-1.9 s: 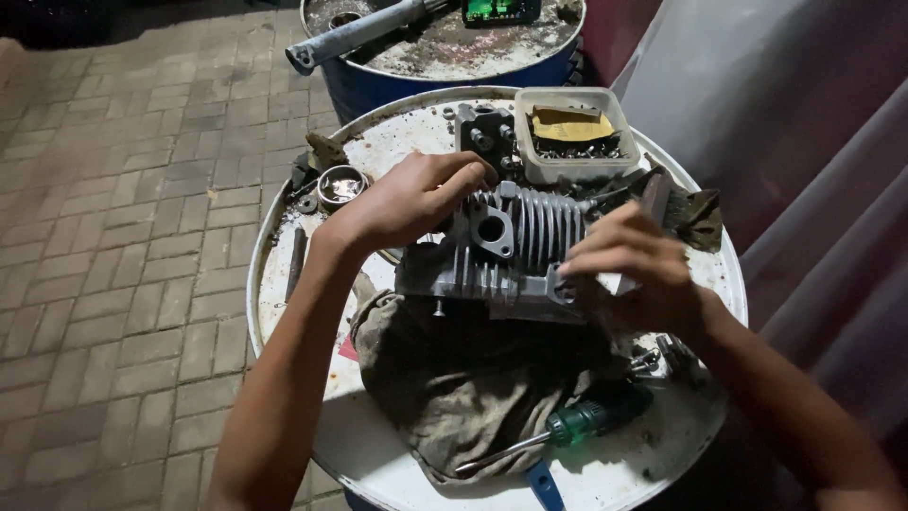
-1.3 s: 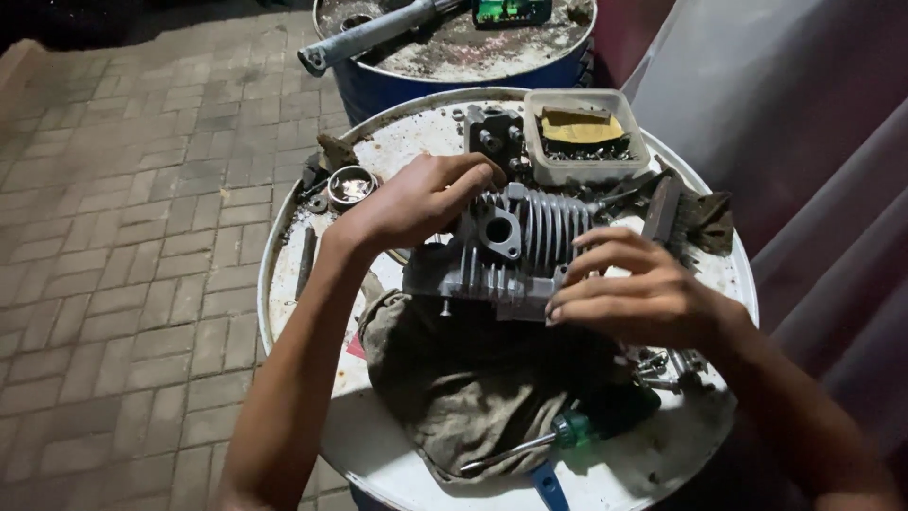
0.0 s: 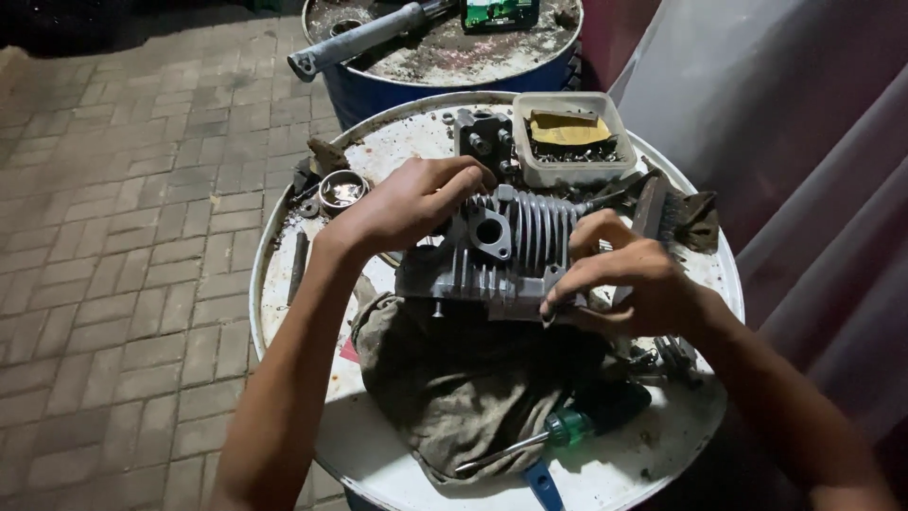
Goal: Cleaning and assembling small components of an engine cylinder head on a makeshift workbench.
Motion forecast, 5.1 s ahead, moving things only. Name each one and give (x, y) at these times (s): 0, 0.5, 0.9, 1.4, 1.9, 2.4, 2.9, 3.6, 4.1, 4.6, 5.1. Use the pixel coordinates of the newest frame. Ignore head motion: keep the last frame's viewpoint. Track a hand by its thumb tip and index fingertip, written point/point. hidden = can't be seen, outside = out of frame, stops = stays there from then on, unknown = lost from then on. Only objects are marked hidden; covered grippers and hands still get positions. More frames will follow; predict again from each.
small dark piece of sandpaper: (570, 315) (575, 293) (573, 311) (578, 292) (580, 319) (579, 294) (579, 321) (572, 318) (575, 305) stops
left hand: (482, 166)/(489, 193) (481, 171)/(482, 196) (483, 168)/(485, 195) (480, 171)/(488, 192) (481, 170)/(486, 195) (481, 167)/(486, 194) (481, 163)/(489, 189) (483, 167)/(489, 194) (477, 141)/(477, 193) (457, 133)/(505, 167) (450, 129)/(491, 170)
right hand: (558, 320)/(555, 306) (563, 293)/(556, 283) (563, 316)/(560, 309) (564, 287)/(561, 282) (561, 315)/(563, 325) (563, 294)/(560, 292) (564, 321)/(561, 327) (559, 311)/(552, 321) (560, 296)/(553, 303) (560, 301)/(552, 296) (563, 298)/(555, 293)

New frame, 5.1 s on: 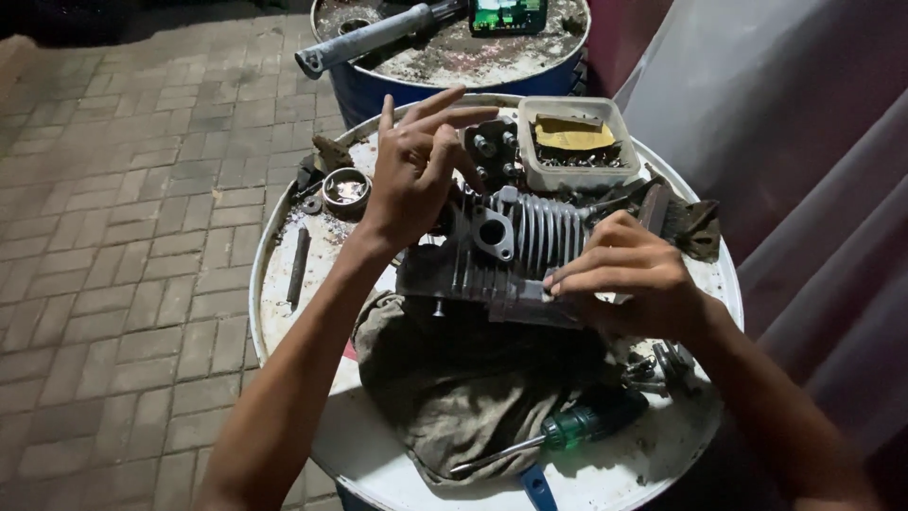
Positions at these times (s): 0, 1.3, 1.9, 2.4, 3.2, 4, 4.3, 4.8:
small dark piece of sandpaper: (579, 305) (575, 316) (586, 305) (579, 316) (579, 294) (641, 203) (632, 207) (641, 175)
left hand: (454, 127)/(494, 169) (484, 148)/(503, 119) (487, 163)/(493, 198) (488, 161)/(495, 196) (488, 160)/(496, 193) (488, 162)/(497, 193) (490, 159)/(498, 189) (491, 168)/(500, 185)
right hand: (563, 299)/(555, 294) (554, 311)/(551, 317) (575, 300)/(572, 296) (560, 317)/(556, 311) (558, 290)/(556, 287) (628, 196)/(639, 193) (623, 200)/(629, 191) (652, 175)/(633, 150)

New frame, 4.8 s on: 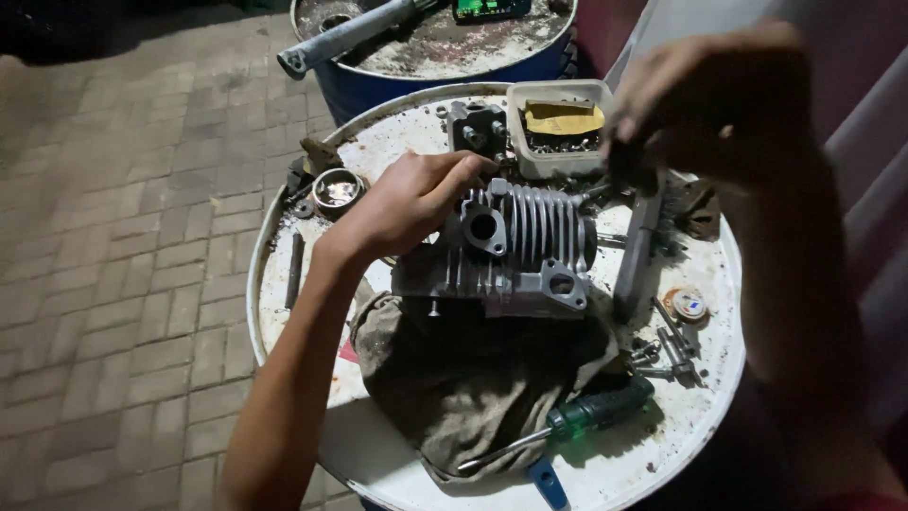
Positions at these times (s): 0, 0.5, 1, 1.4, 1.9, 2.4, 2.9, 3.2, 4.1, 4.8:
small dark piece of sandpaper: (630, 160) (559, 251) (556, 252) (562, 246) (554, 261) (558, 252) (565, 261) (567, 266) (565, 306) (564, 263)
right hand: (640, 160)/(620, 135) (551, 276)/(532, 270) (550, 274)/(550, 276) (552, 262)/(553, 259) (549, 280)/(537, 286) (546, 270)/(536, 270) (566, 285)/(547, 286) (596, 281)/(555, 273) (552, 321)/(560, 320) (552, 282)/(547, 269)

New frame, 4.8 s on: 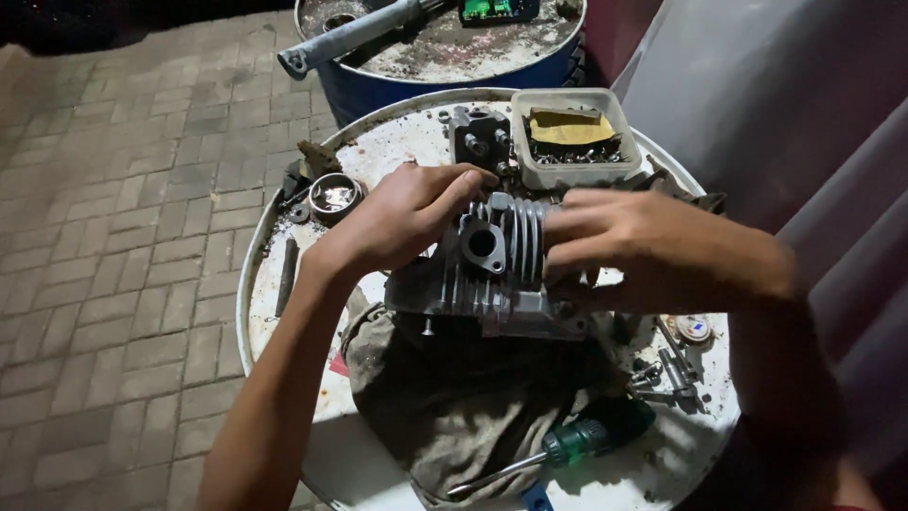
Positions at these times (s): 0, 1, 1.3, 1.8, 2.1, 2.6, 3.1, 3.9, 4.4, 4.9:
small dark piece of sandpaper: (567, 288) (565, 294) (567, 290) (566, 337) (569, 333) (570, 281) (574, 315) (570, 290) (569, 330) (566, 313)
left hand: (480, 178)/(493, 180) (482, 178)/(495, 185) (481, 179)/(495, 184) (476, 174)/(496, 191) (480, 179)/(494, 184) (479, 178)/(494, 185) (480, 177)/(492, 181) (481, 179)/(488, 202) (480, 180)/(492, 187) (479, 180)/(492, 187)
right hand: (554, 309)/(550, 294) (560, 314)/(556, 296) (551, 302)/(570, 297) (564, 345)/(534, 344) (559, 343)/(549, 338) (560, 311)/(530, 288) (579, 327)/(568, 322) (563, 312)/(560, 304) (557, 339)/(561, 340) (548, 333)/(569, 324)

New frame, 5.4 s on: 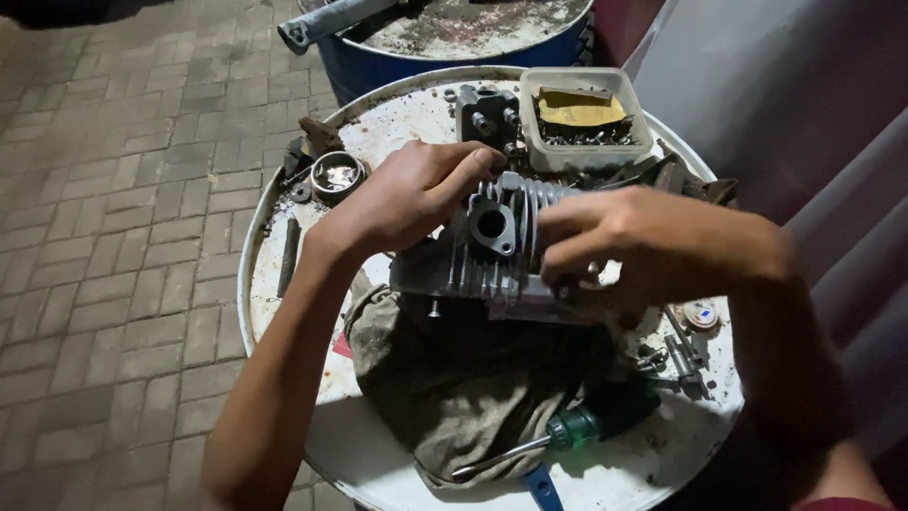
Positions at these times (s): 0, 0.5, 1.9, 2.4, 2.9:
small dark piece of sandpaper: (572, 285) (572, 313) (578, 273) (574, 308) (581, 288)
left hand: (491, 156)/(472, 199) (491, 158)/(500, 171) (491, 158)/(503, 162) stops
right hand: (570, 311)/(562, 294) (575, 328)/(558, 312) (564, 283)/(556, 279) (572, 320)/(556, 312) (575, 302)/(575, 291)

